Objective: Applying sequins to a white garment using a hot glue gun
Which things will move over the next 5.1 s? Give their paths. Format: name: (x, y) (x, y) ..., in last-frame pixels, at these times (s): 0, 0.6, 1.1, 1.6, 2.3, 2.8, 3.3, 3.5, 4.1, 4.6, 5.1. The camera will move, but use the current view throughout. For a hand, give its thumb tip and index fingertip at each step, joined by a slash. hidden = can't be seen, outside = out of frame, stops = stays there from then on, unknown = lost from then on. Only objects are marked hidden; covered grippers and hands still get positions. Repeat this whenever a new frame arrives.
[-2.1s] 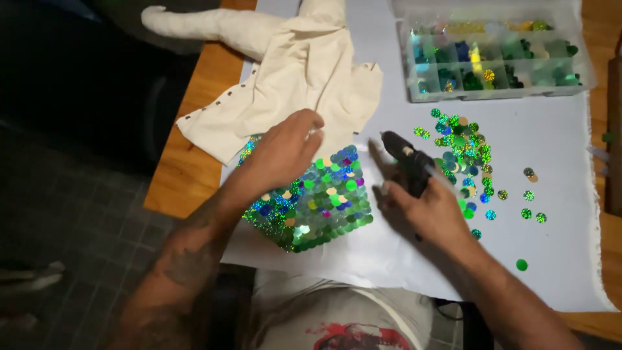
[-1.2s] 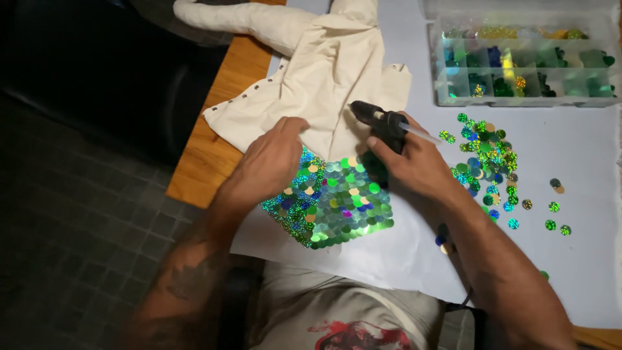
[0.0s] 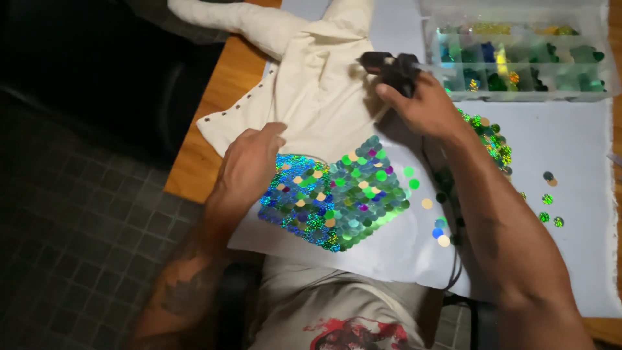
black hot glue gun: (393, 71) (370, 144) (365, 142) (364, 142) (372, 139) (386, 138) (390, 140) (392, 140) (450, 134) (488, 118) (496, 116)
dark blue sequin: hidden (321, 149) (325, 157) (327, 157) (331, 160) (334, 162) (331, 162) hidden hidden hidden (335, 162)
green sequin: (409, 172) (409, 172) (409, 172) (409, 172) (409, 172) (409, 172) (409, 172) (409, 172) (409, 172) (409, 172) (371, 162)
left hand: (276, 141)/(283, 129) (316, 152)/(323, 146) (316, 156)/(323, 151) (317, 156)/(320, 156) (325, 161)/(326, 162) (314, 164)/(327, 164) (309, 174)/(333, 168) (306, 175)/(328, 167) (310, 172)/(334, 162) (365, 162)/(371, 157) (403, 171)/(417, 168)
right hand: (383, 87)/(383, 76) (371, 149)/(385, 171) (360, 150)/(380, 173) (357, 150)/(379, 173) (365, 149)/(382, 173) (378, 146)/(395, 175) (379, 149)/(395, 181) (378, 149)/(393, 178) (450, 142)/(424, 135) (491, 126)/(461, 117) (499, 123)/(463, 126)

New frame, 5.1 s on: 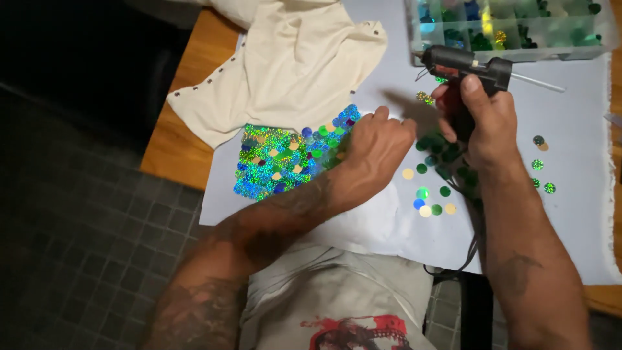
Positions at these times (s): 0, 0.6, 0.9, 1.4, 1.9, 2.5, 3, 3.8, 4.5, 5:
black hot glue gun: (468, 71) (354, 114) (345, 113) (345, 111) (347, 113) (381, 108) (391, 105) (390, 105) (503, 72) (522, 75)
green sequin: (345, 132) (290, 119) (296, 122) (308, 125) (310, 126) hidden hidden hidden hidden (316, 131)
left hand: (386, 145)/(399, 140) (280, 124)/(283, 117) (288, 126)/(290, 118) (299, 127)/(298, 114) (303, 127)/(302, 111) (308, 130)/(315, 121) (285, 128)/(305, 96) (297, 141)/(333, 110) (331, 153)/(332, 145) (427, 214)/(423, 207)
right hand: (469, 77)/(438, 87) (350, 125)/(373, 147) (336, 119)/(360, 146) (336, 120)/(357, 145) (335, 120)/(368, 144) (369, 116)/(395, 149) (378, 117)/(405, 152) (378, 112)/(407, 153) (499, 77)/(472, 68) (518, 79)/(492, 66)

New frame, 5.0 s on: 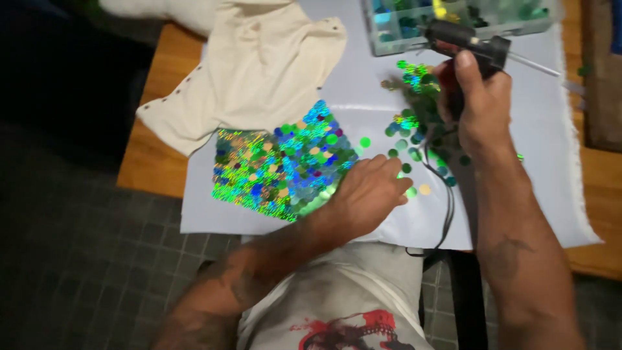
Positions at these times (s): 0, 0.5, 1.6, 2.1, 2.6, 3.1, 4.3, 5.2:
black hot glue gun: (468, 51) (453, 56) (481, 46) (498, 40) (496, 41) (432, 71) (307, 103) (319, 99)
dark green sequin: hidden hidden hidden hidden hidden (355, 99) (267, 112) (288, 120)
left hand: (405, 198)/(400, 191) (406, 187)/(411, 182) (385, 118)/(391, 120) (408, 132)/(428, 133) (417, 124)/(419, 127) (351, 97)/(356, 92) (265, 121)/(270, 115) (283, 122)/(285, 121)
right hand: (463, 55)/(442, 46) (446, 62)/(426, 57) (471, 48)/(447, 74) (489, 44)/(464, 40) (487, 44)/(461, 56) (422, 72)/(421, 109) (295, 112)/(325, 138) (310, 101)/(339, 130)

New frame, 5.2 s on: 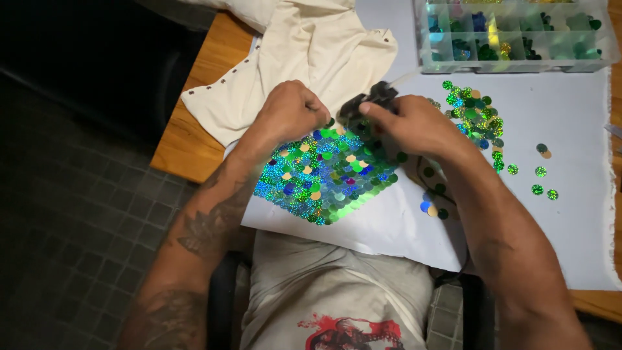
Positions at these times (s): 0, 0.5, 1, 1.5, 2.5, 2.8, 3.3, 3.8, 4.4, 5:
black hot glue gun: (367, 105) (397, 101) (405, 97) (394, 103) (367, 107) (374, 107) (398, 98) (424, 85) (592, 60) (570, 57)
light blue sequin: hidden hidden (309, 120) (310, 122) (332, 112) (338, 120) (342, 120) (337, 121) (332, 123) (332, 123)
left hand: (325, 122)/(326, 121) (328, 124)/(328, 122) (320, 105)/(322, 101) (303, 122)/(306, 118) (325, 110)/(328, 111) (333, 116)/(336, 119) (335, 118)/(338, 116) (336, 121)/(335, 116) (444, 146)/(461, 139) (394, 153)/(394, 140)
right hand: (359, 106)/(380, 138) (390, 107)/(406, 142) (389, 100)/(404, 141) (385, 108)/(401, 140) (357, 109)/(386, 140) (366, 108)/(392, 139) (393, 102)/(407, 135) (421, 89)/(423, 126) outside/(557, 70) (593, 40)/(532, 72)

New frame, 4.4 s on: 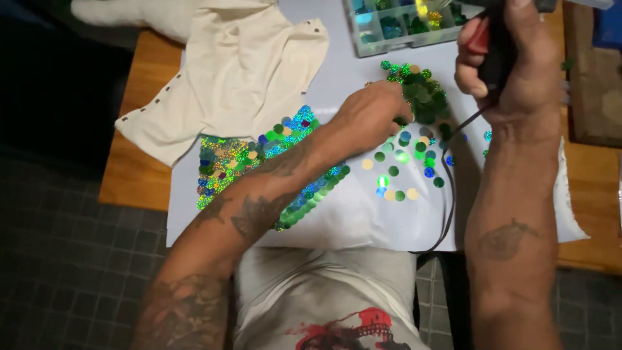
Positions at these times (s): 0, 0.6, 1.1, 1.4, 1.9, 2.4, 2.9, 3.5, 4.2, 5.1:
black hot glue gun: (498, 24) (475, 24) (451, 24) (436, 26) (381, 60) (304, 103) (301, 105) (317, 97) (332, 82) (462, 32)
blue glitter sequin: hidden (350, 144) (344, 154) (345, 156) (314, 136) (279, 113) (277, 117) (285, 123) (277, 125) hidden
left hand: (394, 129)/(410, 119) (347, 145)/(342, 132) (347, 174)/(329, 154) (347, 163)/(333, 164) (311, 154)/(314, 160) (272, 116)/(276, 113) (272, 120)/(273, 118) (277, 122)/(278, 121) (261, 111)/(260, 97) (353, 120)/(361, 121)
right hand: outside/(470, 39) (489, 4)/(447, 44) (456, 18)/(426, 63) (439, 23)/(416, 63) (379, 60)/(373, 94) (297, 107)/(327, 133) (294, 106)/(328, 133) (311, 108)/(336, 135) (318, 86)/(340, 120) outside/(438, 34)

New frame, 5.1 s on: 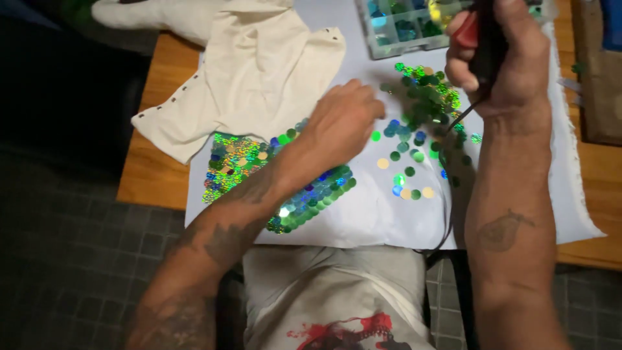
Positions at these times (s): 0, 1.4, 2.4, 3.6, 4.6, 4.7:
black hot glue gun: (486, 29) (518, 21) (342, 97) (346, 92) (354, 85) (358, 84)
gold glitter sequin: (387, 88) (416, 91) (298, 118) (311, 117) (316, 114) (317, 115)
left hand: (369, 119)/(378, 119) (415, 91)/(415, 91) (290, 120)/(293, 115) (306, 115)/(308, 116) (309, 113)/(315, 111) (313, 116)/(317, 114)
right hand: outside/(461, 32) outside/(493, 29) (336, 105)/(356, 131) (339, 98)/(358, 126) (347, 96)/(363, 123) (348, 93)/(364, 122)

